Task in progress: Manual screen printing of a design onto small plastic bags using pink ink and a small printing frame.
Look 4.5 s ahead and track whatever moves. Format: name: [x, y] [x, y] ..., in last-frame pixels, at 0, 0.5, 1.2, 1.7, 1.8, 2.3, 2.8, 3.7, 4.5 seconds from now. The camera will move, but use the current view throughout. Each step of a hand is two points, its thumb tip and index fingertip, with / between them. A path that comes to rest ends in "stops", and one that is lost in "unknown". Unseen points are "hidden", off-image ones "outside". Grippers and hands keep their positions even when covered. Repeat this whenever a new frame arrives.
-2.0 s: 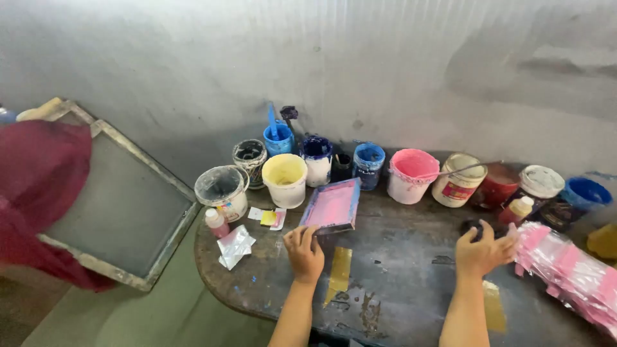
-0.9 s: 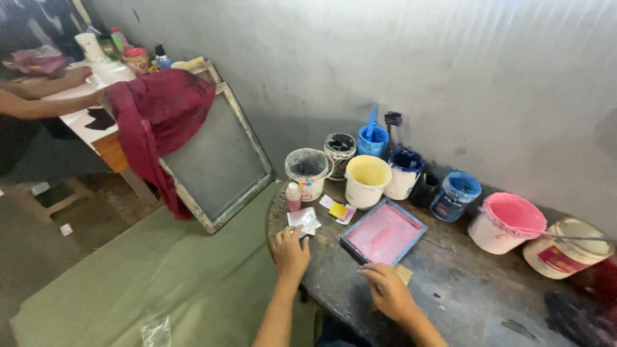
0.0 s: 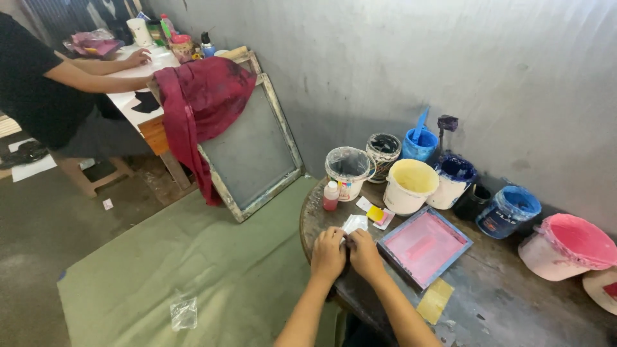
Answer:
clear plastic bag: [353, 228] [355, 251] [535, 336] outside [581, 342] outside [601, 306] outside outside
left hand: [342, 244]/[345, 239] [340, 241]/[345, 236] [481, 333]/[470, 279] [472, 284]/[481, 284] [465, 277]/[471, 276] [474, 252]/[482, 255] [503, 301]/[502, 284] [492, 298]/[493, 285] [477, 288]/[485, 277]
right hand: [350, 242]/[347, 244] [358, 274]/[355, 268] [497, 314]/[497, 315] outside outside outside/[614, 329] outside/[585, 345] outside outside/[588, 335]

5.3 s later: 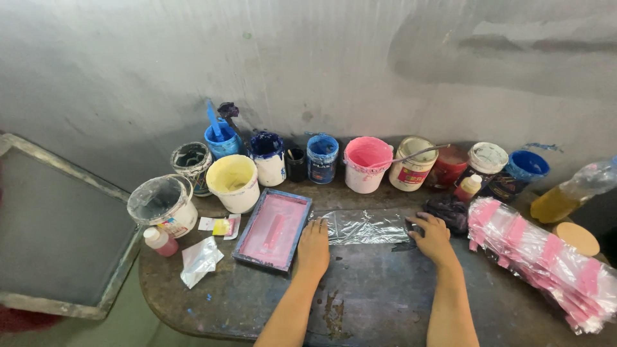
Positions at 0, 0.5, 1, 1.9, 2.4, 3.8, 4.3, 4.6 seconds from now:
small blue printing frame with pink screen: [273, 230] [273, 230] [279, 234] [332, 220] [330, 225] [317, 225] stops
left hand: [320, 244]/[324, 222] [305, 231]/[309, 212] [252, 236]/[245, 238] [296, 215]/[299, 226] [297, 223]/[299, 233] [282, 221]/[285, 221] [289, 222]/[288, 223] [290, 226]/[287, 226]
right hand: [411, 233]/[408, 219] [423, 220]/[418, 213] [308, 253]/[305, 232] [365, 224]/[368, 208] [366, 224]/[365, 212] [353, 227]/[349, 217] [353, 226]/[349, 216] [350, 232]/[346, 221]

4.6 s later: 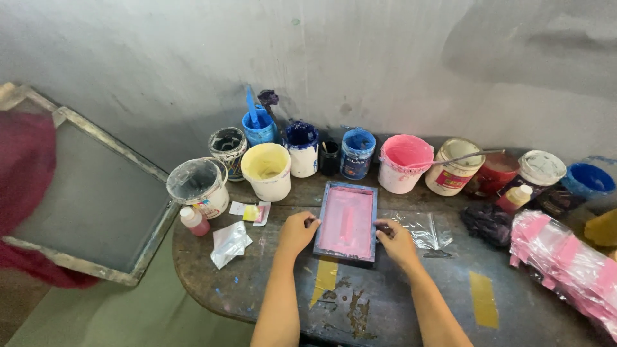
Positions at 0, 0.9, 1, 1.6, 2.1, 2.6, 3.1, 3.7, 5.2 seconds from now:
left hand: [318, 221]/[315, 220] [312, 212]/[311, 210] [316, 213]/[314, 210] [317, 211]/[316, 208] [322, 216]/[317, 211] [317, 215]/[314, 210] [320, 214]/[318, 211] [320, 216]/[318, 210] [313, 211]/[314, 198]
right hand: [378, 233]/[375, 221] [410, 229]/[410, 219] [409, 230]/[410, 219] [384, 229]/[381, 222] [380, 230]/[375, 222] [380, 231]/[371, 220] [382, 230]/[375, 220] [380, 232]/[372, 221] [426, 211]/[425, 197]

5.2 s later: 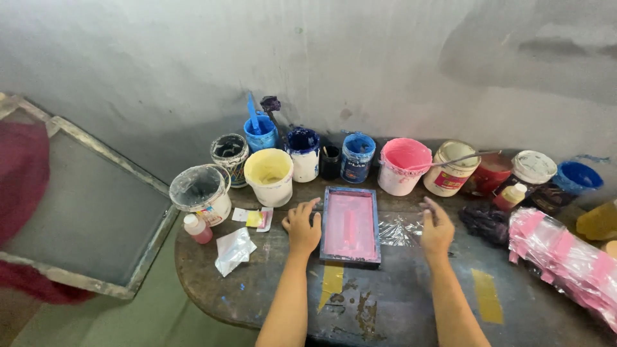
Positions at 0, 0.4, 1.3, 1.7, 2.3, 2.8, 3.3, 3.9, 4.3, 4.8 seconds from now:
long ink stirring stick: [455, 160] [442, 157] [448, 153] [450, 163] [457, 166] [440, 159] [440, 157] [460, 168] [417, 197] [409, 206]
right hand: [428, 211]/[427, 197] [461, 148]/[461, 146] [463, 142]/[464, 143] [471, 158]/[476, 159] [496, 171]/[491, 173] [450, 152]/[449, 154] [449, 153]/[453, 151] [508, 171]/[504, 170] [455, 188]/[452, 190] [447, 199]/[441, 198]

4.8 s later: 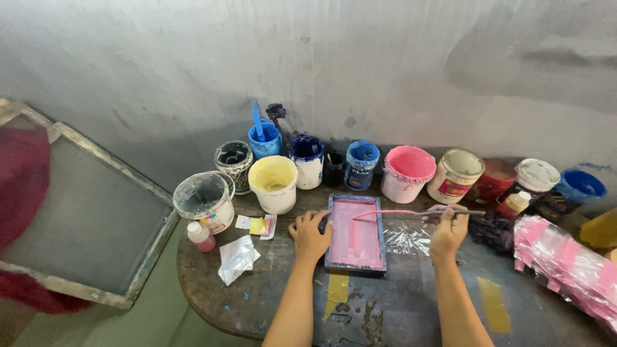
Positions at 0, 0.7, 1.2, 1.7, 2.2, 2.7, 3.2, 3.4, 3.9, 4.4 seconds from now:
long ink stirring stick: [416, 213] [413, 218] [417, 219] [467, 163] [445, 154] [460, 167] [465, 178] [453, 183] [419, 215] [420, 216]
right hand: [454, 206]/[448, 206] [437, 215]/[440, 213] [443, 218]/[445, 218] [498, 160]/[502, 158] [452, 141]/[455, 143] [501, 163]/[497, 168] [508, 186]/[513, 193] [495, 187]/[492, 190] [452, 204]/[448, 208] [456, 208]/[450, 210]

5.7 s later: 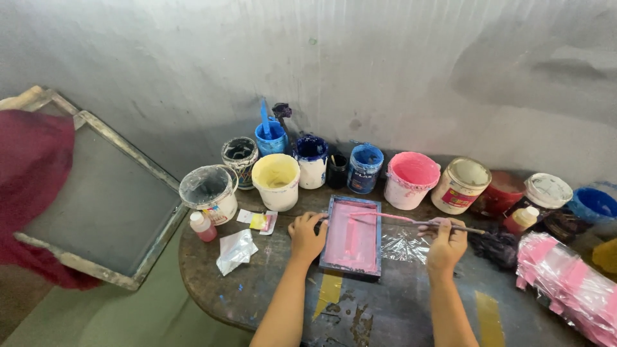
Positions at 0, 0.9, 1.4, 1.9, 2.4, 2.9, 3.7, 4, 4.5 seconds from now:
long ink stirring stick: [415, 222] [416, 225] [466, 205] [421, 182] [419, 187] stops
small yellow squeegee card: [257, 222] [257, 222] [257, 222] [257, 222] [253, 222] [257, 223] [266, 223] [296, 217] [368, 213]
pink-stained white card: [269, 223] [269, 223] [269, 223] [269, 223] [269, 223] [269, 229] [269, 240] stops
left hand: [326, 222]/[325, 218] [326, 222]/[325, 218] [319, 220]/[322, 214] [314, 220]/[318, 213] [319, 226]/[320, 217] [276, 257]/[281, 254] [258, 256]/[263, 244] [259, 256]/[260, 244] [314, 246]/[318, 239]
right hand: [450, 220]/[445, 220] [451, 221]/[444, 222] [507, 229]/[504, 227] [394, 176]/[417, 154] [256, 225]/[251, 218] [261, 226]/[250, 219] [259, 231]/[257, 221] [289, 230]/[284, 213] [361, 218]/[361, 210]

